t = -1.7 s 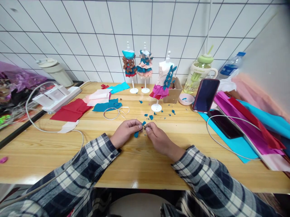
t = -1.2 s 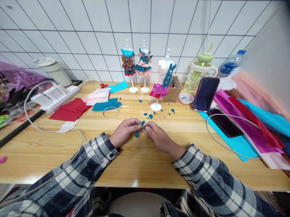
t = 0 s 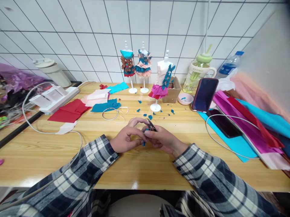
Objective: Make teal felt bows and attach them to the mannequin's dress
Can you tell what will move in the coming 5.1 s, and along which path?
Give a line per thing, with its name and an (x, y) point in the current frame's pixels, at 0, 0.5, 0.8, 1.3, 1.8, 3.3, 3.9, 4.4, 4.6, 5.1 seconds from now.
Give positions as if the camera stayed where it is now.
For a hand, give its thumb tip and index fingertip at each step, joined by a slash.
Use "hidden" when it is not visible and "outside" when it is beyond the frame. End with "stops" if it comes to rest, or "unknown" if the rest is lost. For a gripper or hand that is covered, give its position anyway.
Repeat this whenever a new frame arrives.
small teal felt bow piece: (144, 142) (146, 129) (145, 128) (142, 120) (146, 125) (145, 124) (144, 126) stops
black thread snips: (151, 125) (157, 121) (157, 123) (144, 128) (144, 128) (144, 125) (153, 122) (155, 118) stops
left hand: (145, 141)/(147, 143) (145, 129)/(146, 128) (144, 128)/(144, 130) (140, 122)/(139, 124) (143, 126)/(142, 128) (141, 125)/(142, 127) (142, 127)/(142, 120) (144, 130)/(143, 120) stops
right hand: (145, 133)/(145, 133) (147, 127)/(149, 126) (149, 125)/(150, 124) (145, 129)/(146, 138) (145, 129)/(145, 138) (145, 126)/(146, 135) (151, 124)/(152, 126) (146, 130)/(145, 129) (147, 129)/(147, 131) (147, 131)/(145, 131)

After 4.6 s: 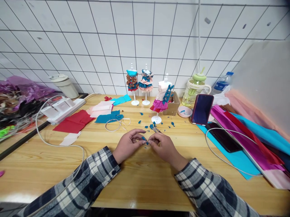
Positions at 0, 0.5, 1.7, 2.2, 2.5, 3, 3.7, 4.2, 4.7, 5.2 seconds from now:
left hand: (146, 142)/(145, 132) (147, 142)/(145, 132) (147, 142)/(146, 142) (147, 145)/(146, 146) (147, 144)/(146, 146) (148, 145)/(147, 146) (149, 145)/(147, 146) (148, 144)/(146, 145) (149, 145)/(147, 146) (149, 145)/(147, 148)

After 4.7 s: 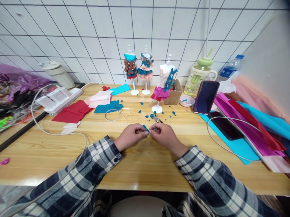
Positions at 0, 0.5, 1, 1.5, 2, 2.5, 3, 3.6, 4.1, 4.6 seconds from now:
left hand: (149, 133)/(147, 135) (149, 134)/(147, 136) (147, 133)/(145, 135) (149, 133)/(146, 135) (149, 135)/(147, 136) (149, 135)/(147, 136) (147, 128)/(145, 129) (146, 126)/(145, 123) (149, 133)/(148, 135) (149, 132)/(148, 132)

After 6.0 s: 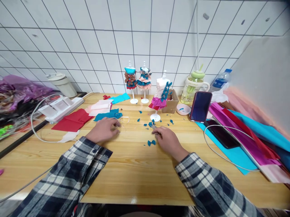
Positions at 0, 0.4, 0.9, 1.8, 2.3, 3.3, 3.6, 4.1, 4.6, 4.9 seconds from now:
white tape strip: (124, 120) (122, 121) (122, 114) (133, 144) (137, 135) (142, 141) (141, 136) (141, 137) (143, 135) (142, 139)
dark teal felt sheet: (107, 115) (110, 116) (117, 115) (112, 117) stops
right hand: (158, 136)/(153, 134) (157, 135)/(152, 133) (156, 136)/(152, 134) (142, 150)/(138, 147) (149, 137)/(145, 136) (144, 142)/(143, 143) (146, 140)/(146, 142) (152, 136)/(149, 134) (153, 137)/(149, 135) (150, 140)/(146, 139)

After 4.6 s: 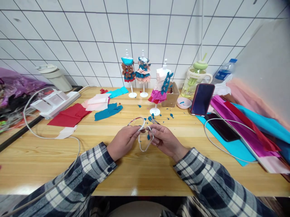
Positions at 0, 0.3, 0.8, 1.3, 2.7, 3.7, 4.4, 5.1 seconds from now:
white tape strip: (141, 130) (140, 133) (138, 133) (138, 135) (137, 137) (137, 141) (138, 147) (146, 148)
left hand: (141, 132)/(146, 131) (139, 133)/(140, 132) (136, 128)/(141, 128) (141, 136)/(140, 117) (140, 131)/(135, 114) (145, 140)/(140, 115) (143, 141)/(148, 123) (153, 156)/(152, 133)
right hand: (152, 131)/(148, 129) (149, 134)/(145, 133) (142, 143)/(141, 141) (141, 137)/(142, 138) (137, 148)/(139, 147) (145, 138)/(142, 133) (145, 140)/(140, 130) (145, 141)/(141, 137)

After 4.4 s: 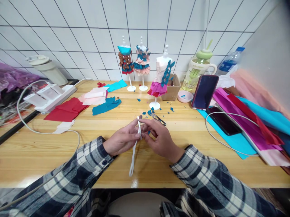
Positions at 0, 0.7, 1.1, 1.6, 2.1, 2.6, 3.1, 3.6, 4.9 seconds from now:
white tape strip: (136, 141) (145, 142) (145, 141) (138, 134) (144, 129) (140, 130) (141, 137) (140, 135) (147, 137)
left hand: (142, 136)/(146, 117) (152, 150)/(151, 127) (153, 149)/(153, 131) (148, 137)/(146, 121) (142, 131)/(146, 124) (136, 126)/(140, 121) (137, 127)/(142, 123) (138, 126)/(142, 115) (146, 137)/(145, 116)
right hand: (143, 135)/(138, 124) (144, 135)/(140, 131) (146, 134)/(141, 132) (149, 125)/(149, 118) (145, 131)/(146, 130) (146, 130)/(140, 138) (141, 139)/(133, 142) (140, 136)/(142, 134) (145, 128)/(145, 130)

